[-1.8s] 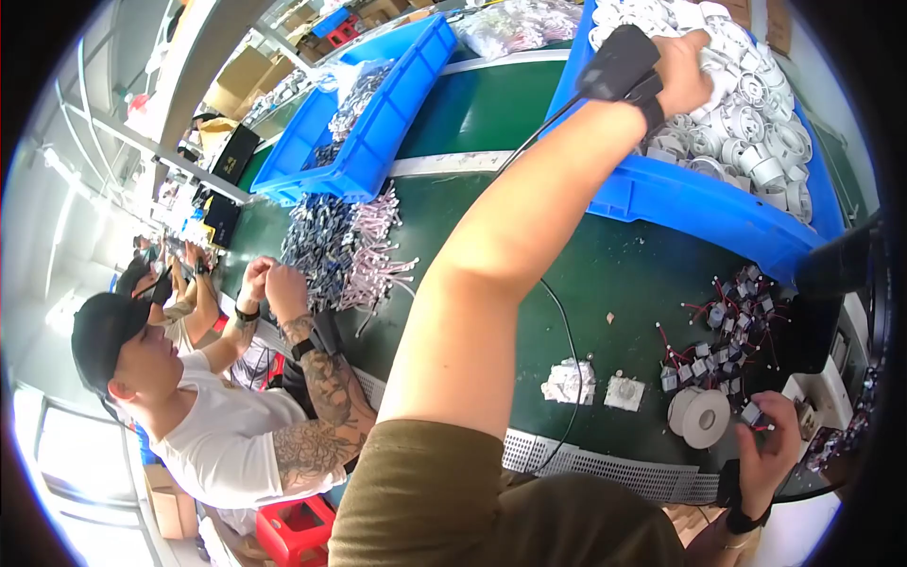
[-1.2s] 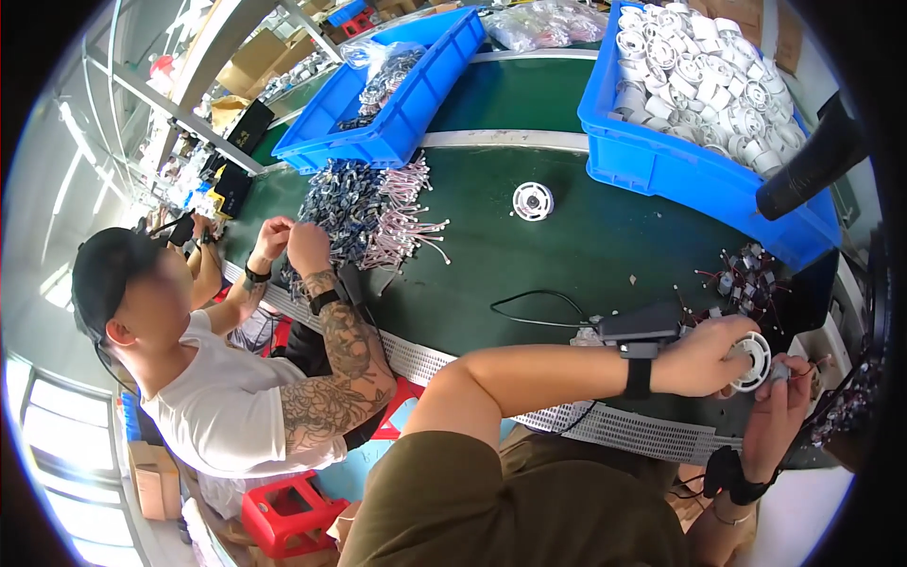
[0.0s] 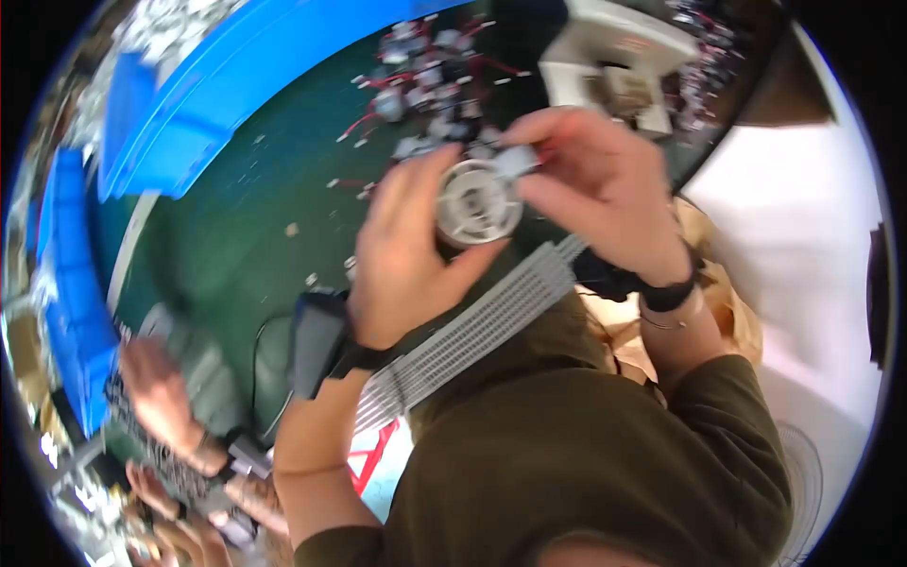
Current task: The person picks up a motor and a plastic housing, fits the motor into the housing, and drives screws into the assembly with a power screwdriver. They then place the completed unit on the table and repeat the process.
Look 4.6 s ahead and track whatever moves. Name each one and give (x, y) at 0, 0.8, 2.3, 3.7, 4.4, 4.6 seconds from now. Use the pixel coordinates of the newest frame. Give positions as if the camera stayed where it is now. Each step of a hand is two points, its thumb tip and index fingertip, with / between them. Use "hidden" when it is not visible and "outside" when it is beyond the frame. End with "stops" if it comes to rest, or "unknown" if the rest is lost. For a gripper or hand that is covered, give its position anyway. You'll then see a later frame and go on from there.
black power screwdriver: outside outside (703, 112) (716, 131) (603, 124) (605, 125)
round white plastic housing: (478, 203) (497, 202) (477, 209) (480, 208) (493, 206) (495, 206)
small motor with red and black wires: (516, 162) (499, 251) (500, 205) (509, 205) (511, 216) (501, 219)
left hand: (488, 235)/(458, 144) (502, 238)/(492, 185) (467, 248)/(472, 207) (473, 243)/(477, 205) (495, 240)/(492, 206) (498, 242)/(492, 207)
right hand: (525, 192)/(513, 138) outside (721, 65)/(740, 11) (724, 72)/(740, 24) (540, 64)/outside (524, 28)/outside

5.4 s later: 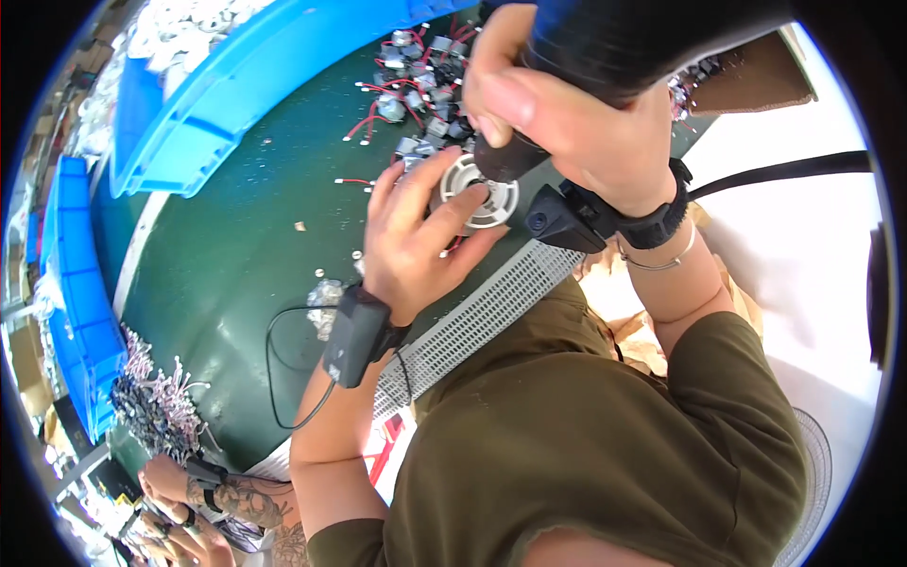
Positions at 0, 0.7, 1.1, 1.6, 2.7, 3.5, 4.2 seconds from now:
black power screwdriver: (595, 57) (659, 47) (602, 25) outside stops
round white plastic housing: (479, 191) (154, 276) (154, 276) hidden hidden hidden hidden
small motor with red and black wires: (479, 191) (235, 266) (148, 310) hidden hidden hidden hidden
small motor with red and black wires: hidden hidden hidden (282, 77) (400, 180) (470, 223) (528, 137)
left hand: (487, 230)/(479, 192) (143, 263)/(112, 277) (354, 183)/(338, 182) (278, 104)/(265, 119) (343, 157)/(341, 132) outside (466, 247)/(429, 145)
right hand: (476, 99)/(472, 24) (585, 25)/outside outside (471, 93)/outside (427, 193)/(411, 160) (492, 237)/(479, 213) (540, 162)/(541, 116)

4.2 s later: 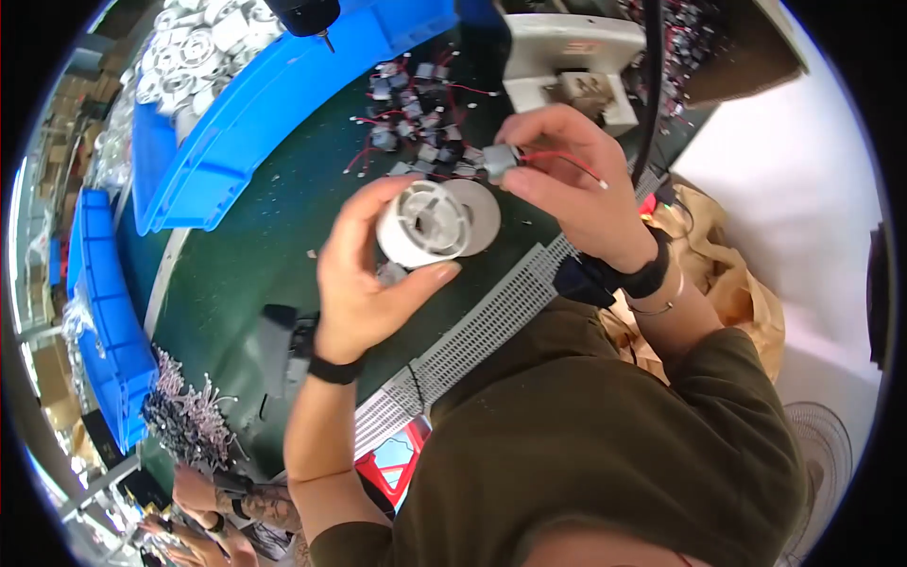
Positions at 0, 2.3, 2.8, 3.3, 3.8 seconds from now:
black power screwdriver: (305, 14) hidden outside (656, 65) (694, 78)
round white plastic housing: (425, 224) (474, 214) (483, 213) (444, 221) (446, 221)
small motor with red and black wires: (497, 160) (471, 216) (482, 215) (443, 220) (443, 220)
left hand: (451, 271)/(405, 181) (509, 257)/(474, 221) (492, 250)/(485, 224) (445, 253)/(446, 220) (446, 253)/(446, 219)

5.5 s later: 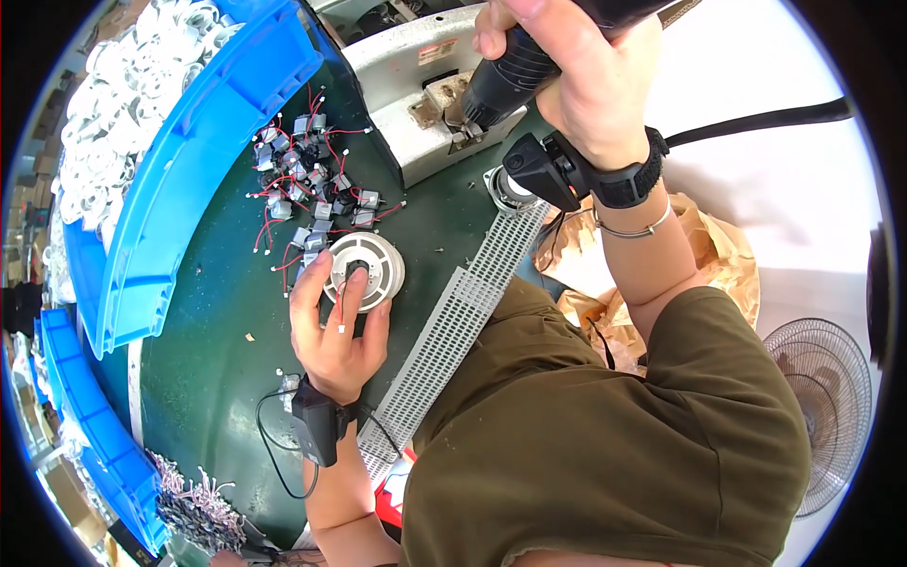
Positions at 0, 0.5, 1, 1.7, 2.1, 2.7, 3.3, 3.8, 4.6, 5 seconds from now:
black power screwdriver: (531, 57) (527, 57) (535, 64) (578, 76) (452, 109) (421, 147) (414, 161) (469, 100) (322, 49) (269, 41)
round white plastic housing: (360, 271) (361, 270) (364, 270) (387, 259) (364, 260) (373, 260) (374, 262) (377, 262) (217, 381) (181, 412)
small motor with red and black wires: (357, 269) (359, 268) (362, 269) (388, 260) (362, 258) (372, 256) (372, 258) (379, 259) hidden hidden
left hand: (375, 300)/(362, 272) (374, 300)/(360, 272) (378, 300)/(364, 272) (414, 285)/(388, 264) (382, 285)/(363, 267) (391, 285)/(370, 268) (391, 286)/(373, 267) (402, 291)/(376, 269) (146, 357)/(127, 359) (84, 194)/(75, 186)
right hand: outside outside (560, 0)/outside (594, 1)/outside (316, 27)/outside (258, 179)/(180, 29) (243, 202)/(175, 67) (265, 204)/(231, 83) (292, 234)/(284, 228) (326, 232)/(319, 228)

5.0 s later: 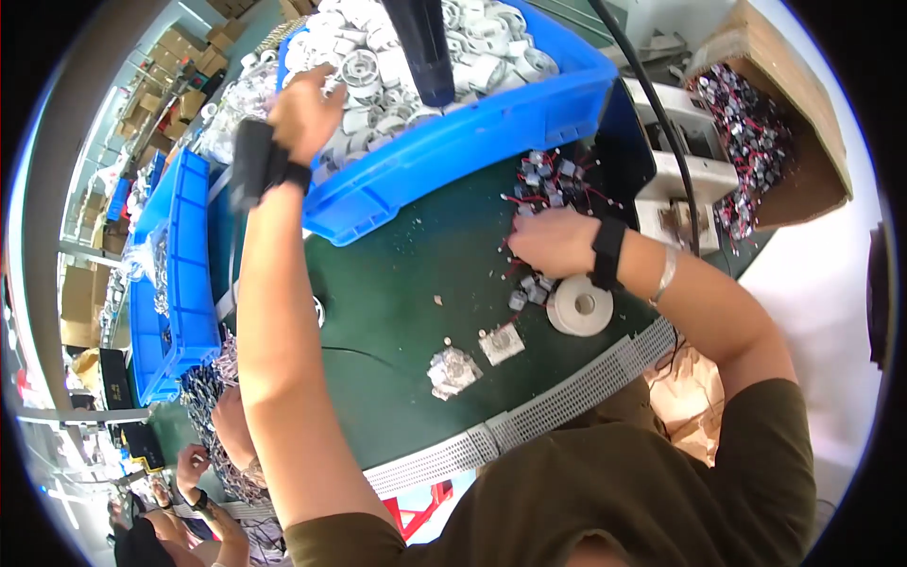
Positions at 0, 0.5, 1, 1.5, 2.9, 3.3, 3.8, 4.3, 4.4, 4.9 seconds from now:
black power screwdriver: (421, 45) (421, 45) (421, 45) (421, 45) (421, 45) (480, 70) (717, 201) (726, 225) (731, 231) (666, 233)
round white plastic housing: hidden hidden (517, 308) (589, 298) (584, 302) (584, 305) (562, 302) (562, 303) (566, 303) (581, 302)
small motor with red and black wires: hidden (556, 244) (608, 261) (622, 271) (583, 303) (584, 305) (563, 301) (563, 302) (566, 303) (582, 302)
left hand: (340, 88)/(330, 73) (405, 65)/(389, 54) (550, 312)/(523, 269) (590, 325)/(587, 295) (585, 338)/(586, 310) (578, 328)/(585, 304) (563, 329)/(571, 301) (562, 329)/(570, 303) (566, 327)/(574, 302) (580, 326)/(583, 301)
right hand: (539, 260)/(532, 253) (588, 246)/(564, 223) (630, 257)/(629, 166) (622, 284)/(618, 240) (614, 172)/(632, 109) (491, 1)/outside (763, 177)/(774, 136) (762, 208)/(773, 158) (778, 214)/(778, 159) (682, 221)/(668, 146)

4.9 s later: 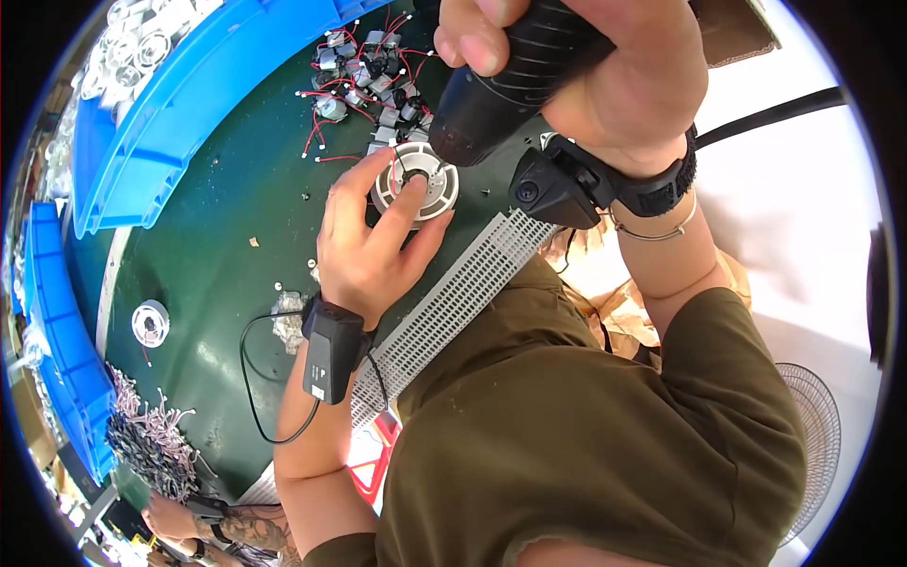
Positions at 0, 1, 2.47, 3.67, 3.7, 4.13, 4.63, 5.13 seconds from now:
black power screwdriver: (522, 71) (590, 41) outside outside outside outside outside outside
round white plastic housing: (418, 181) (415, 182) (133, 305) stops
small motor with red and black wires: (417, 180) (413, 182) (130, 308) stops
round white plastic housing: hidden hidden hidden (393, 182) (399, 182) (420, 187) stops
small motor with red and black wires: hidden hidden (359, 144) (409, 150) (414, 151) (428, 179) (421, 179) (417, 184)
left hand: (431, 213)/(418, 179) (442, 217)/(423, 181) (251, 125)/(257, 131) (384, 183)/(379, 162) (386, 182)/(372, 155) (436, 211)/(400, 142) (435, 224)/(402, 169) (422, 222)/(419, 184)
right hand: outside outside (368, 178)/(338, 123) (430, 177)/(413, 124) (433, 178)/(417, 127) (432, 201)/(419, 159) (420, 30)/(429, 14) unknown

